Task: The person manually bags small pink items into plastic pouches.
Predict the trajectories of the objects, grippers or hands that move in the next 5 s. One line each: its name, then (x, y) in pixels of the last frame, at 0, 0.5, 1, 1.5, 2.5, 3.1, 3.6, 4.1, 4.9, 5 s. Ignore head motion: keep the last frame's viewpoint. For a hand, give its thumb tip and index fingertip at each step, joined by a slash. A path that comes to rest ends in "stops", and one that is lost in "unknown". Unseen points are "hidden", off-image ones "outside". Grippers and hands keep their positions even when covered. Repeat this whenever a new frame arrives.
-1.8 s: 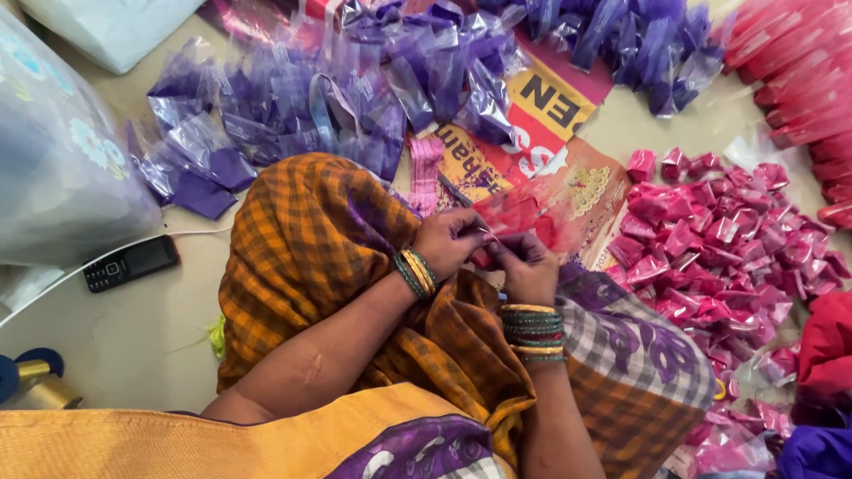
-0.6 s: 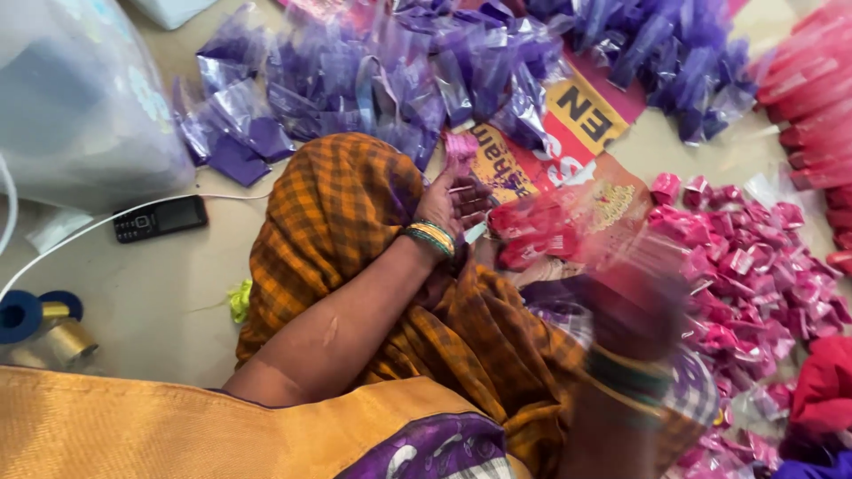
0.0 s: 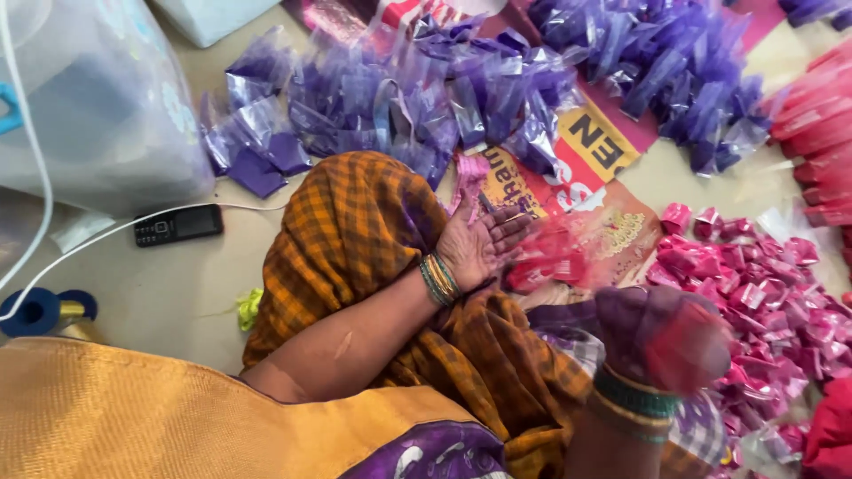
blue stapler: hidden hidden hidden hidden hidden hidden (494, 312) (534, 293) (623, 250) (611, 264)
small clear pouch with pinkish-red filling: (684, 346) (535, 275) (522, 272) (518, 243) (514, 253) (498, 242) (476, 142) (506, 163) (527, 237) (539, 247)
left hand: (465, 187)/(519, 212) (481, 188)/(534, 216) (526, 266)/(527, 259) (514, 229)/(511, 226) (514, 245)/(514, 241) (499, 231)/(502, 224) (472, 116)/(469, 120) (503, 141)/(500, 140) (530, 222)/(531, 219) (546, 241)/(546, 236)
right hand: (556, 281)/(559, 273) (530, 286)/(533, 278) (532, 274)/(528, 270) (531, 252)/(536, 242) (525, 248)/(529, 242) (504, 265)/(507, 252) (447, 333)/(442, 327) (468, 321)/(480, 303) (654, 269)/(640, 243) (657, 266)/(639, 246)

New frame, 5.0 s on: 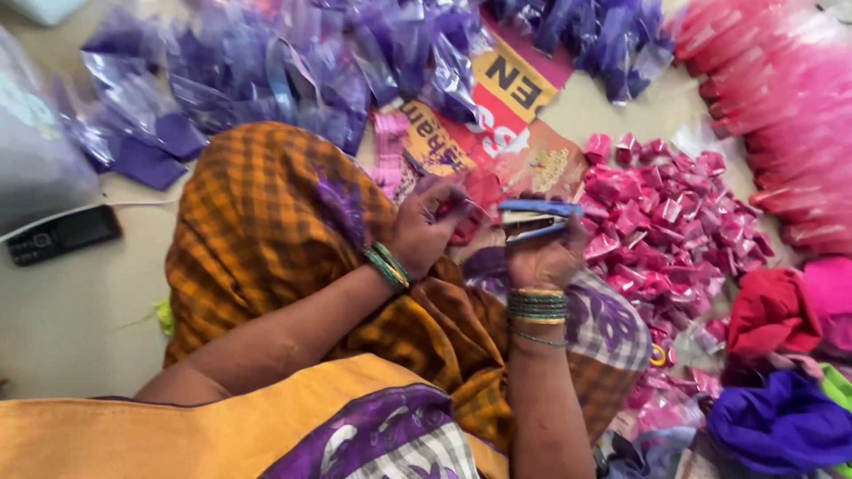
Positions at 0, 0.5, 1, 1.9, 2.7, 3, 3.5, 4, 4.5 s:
blue stapler: (538, 218) (526, 229) (519, 226) (514, 229) (520, 230) (524, 228) (545, 230) (530, 231) (524, 234)
small clear pouch with pinkish-red filling: (465, 213) (480, 239) (480, 238) (477, 242) (480, 244) (478, 244) (474, 244) (454, 198) (433, 197)
left hand: (470, 206)/(469, 201) (484, 235)/(482, 228) (493, 245)/(487, 237) (492, 256)/(492, 228) (488, 255)/(487, 229) (489, 254)/(485, 230) (481, 232)/(483, 215) (465, 201)/(469, 202) (433, 175)/(432, 172)
right hand: (579, 214)/(561, 196) (581, 198)/(560, 207) (575, 197)/(555, 205) (576, 197)/(547, 210) (591, 211)/(549, 214) (593, 219)/(550, 214) (609, 230)/(576, 205) (592, 205)/(561, 218) (573, 200)/(554, 212)

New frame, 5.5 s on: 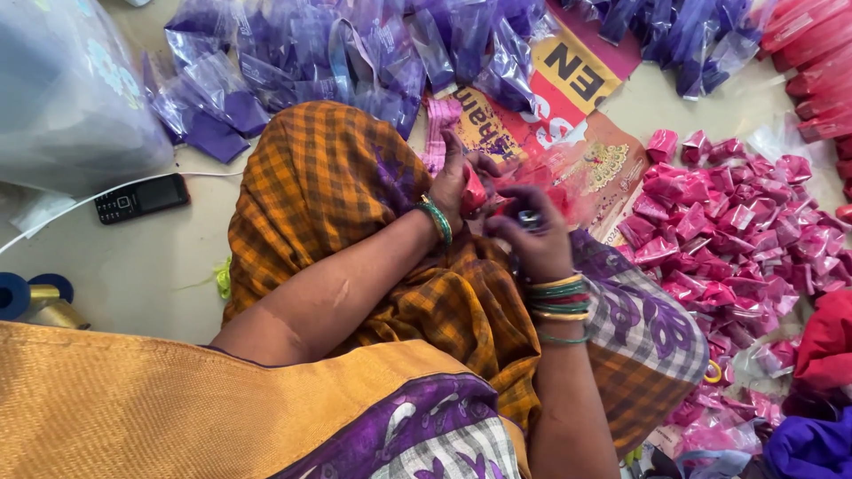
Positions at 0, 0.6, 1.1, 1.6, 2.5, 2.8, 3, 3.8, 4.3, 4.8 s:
blue stapler: (527, 218) (532, 214) (533, 233) (537, 236) (547, 253) hidden hidden hidden (594, 239) (610, 245)
small clear pouch with pinkish-red filling: (474, 192) (512, 187) (509, 197) (502, 193) (510, 197) (506, 194) (509, 198) (658, 187) hidden hidden
small clear pouch with red filling: hidden hidden hidden hidden hidden hidden hidden (490, 180) (496, 173) (495, 160)
left hand: (441, 133)/(490, 171) (507, 169)/(508, 172) (509, 174)/(508, 176) (507, 225)/(522, 160) (513, 225)/(518, 164) (514, 221)/(519, 166) (517, 223)/(524, 179) (475, 163)/(469, 151) (480, 198)/(519, 182) (493, 167)/(503, 145)
right hand: (494, 218)/(503, 193) (500, 205)/(522, 187) (526, 199)/(533, 189) (524, 209)/(528, 201) (552, 200)/(551, 183) (523, 208)/(525, 203) (525, 210)/(531, 207) (645, 194)/(661, 196) (603, 188)/(629, 179) (517, 227)/(529, 211)

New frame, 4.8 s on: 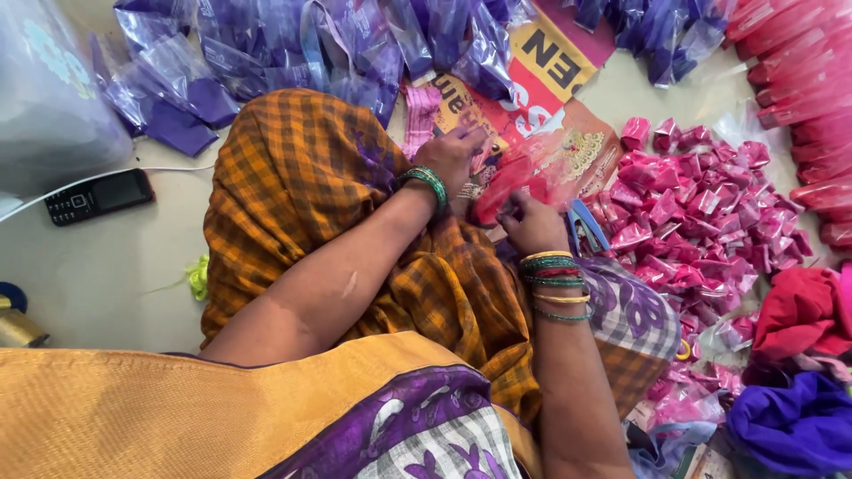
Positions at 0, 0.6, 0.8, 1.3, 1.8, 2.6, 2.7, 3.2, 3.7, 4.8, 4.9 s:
small clear pouch with red filling: (477, 149) (451, 140) stops
left hand: (475, 157)/(486, 134) (493, 231)/(505, 161) (488, 218)/(495, 177) (495, 217)/(505, 167) (505, 216)/(505, 185) (505, 210)/(503, 188) (505, 208)/(502, 187) (503, 205)/(498, 183) (505, 207)/(497, 184) (506, 201)/(505, 184) (505, 199)/(505, 183)
right hand: (500, 216)/(512, 200) (519, 205)/(520, 198) (516, 209)/(519, 194) (511, 222)/(518, 200) (528, 213)/(526, 192) (519, 216)/(520, 194) (519, 211)/(521, 193) (518, 206)/(520, 194) (521, 200)/(519, 192) (557, 179)/(542, 186) (547, 189)/(539, 187)

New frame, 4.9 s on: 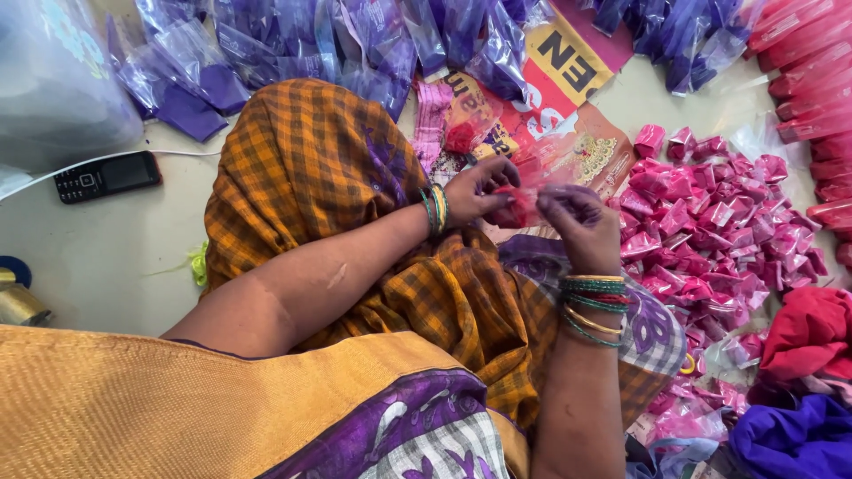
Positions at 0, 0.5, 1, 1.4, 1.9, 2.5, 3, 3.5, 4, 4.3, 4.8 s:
clear plastic pouch with red filling: (515, 204) (514, 213) (512, 206) (511, 204) (508, 205) (508, 207) (490, 203) (498, 194) (502, 183) (501, 182) (509, 186)
left hand: (514, 201)/(516, 185) (512, 221)/(518, 196) (515, 215)/(509, 194) (511, 207)/(503, 193) (503, 204)/(501, 191) (506, 210)/(500, 194) (464, 195)/(473, 190) (482, 187)/(475, 181) (485, 172)/(477, 168) (483, 170)/(481, 165) (492, 174)/(490, 173)
right hand: (559, 193)/(551, 191) (551, 194)/(535, 197) (546, 201)/(533, 195) (543, 202)/(534, 193) (529, 202)/(522, 192) (538, 197)/(533, 187) (535, 215)/(536, 203) (504, 220)/(522, 210) (516, 205)/(528, 193) (509, 204)/(524, 191) (509, 205)/(529, 192)

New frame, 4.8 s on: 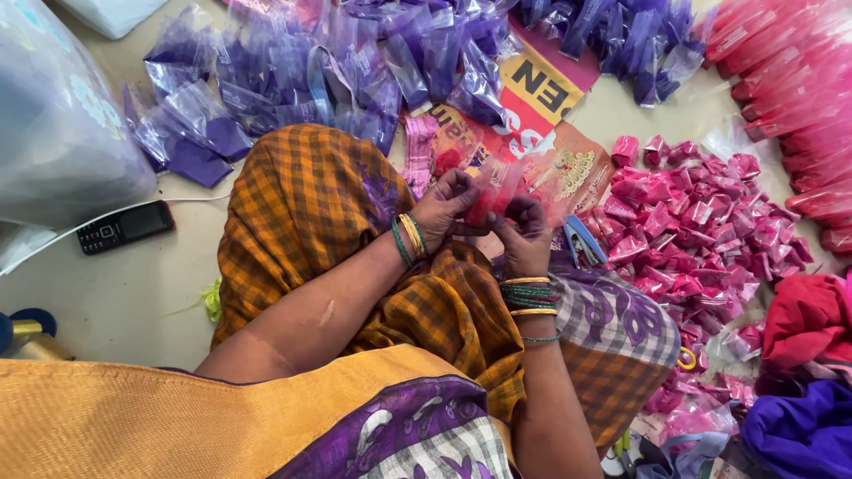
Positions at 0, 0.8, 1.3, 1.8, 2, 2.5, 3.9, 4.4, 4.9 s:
clear plastic pouch with red filling: (491, 197) (482, 226) (481, 231) (478, 229) (474, 229) (468, 227) (491, 205) (501, 205) (494, 209)
left hand: (473, 188)/(472, 187) (484, 202)/(490, 200) (488, 206)/(492, 206) (485, 206)/(488, 205) (484, 204)/(486, 202) (481, 200)/(484, 201) (473, 182)/(476, 185) (487, 196)/(485, 190) (486, 212)/(476, 193)
right hand: (493, 216)/(511, 201) (518, 229)/(530, 202) (509, 227)/(522, 206) (514, 227)/(522, 220) (519, 237)/(518, 228) (510, 237)/(509, 221) (493, 219)/(515, 213) (508, 214)/(520, 215) (502, 216)/(513, 214)

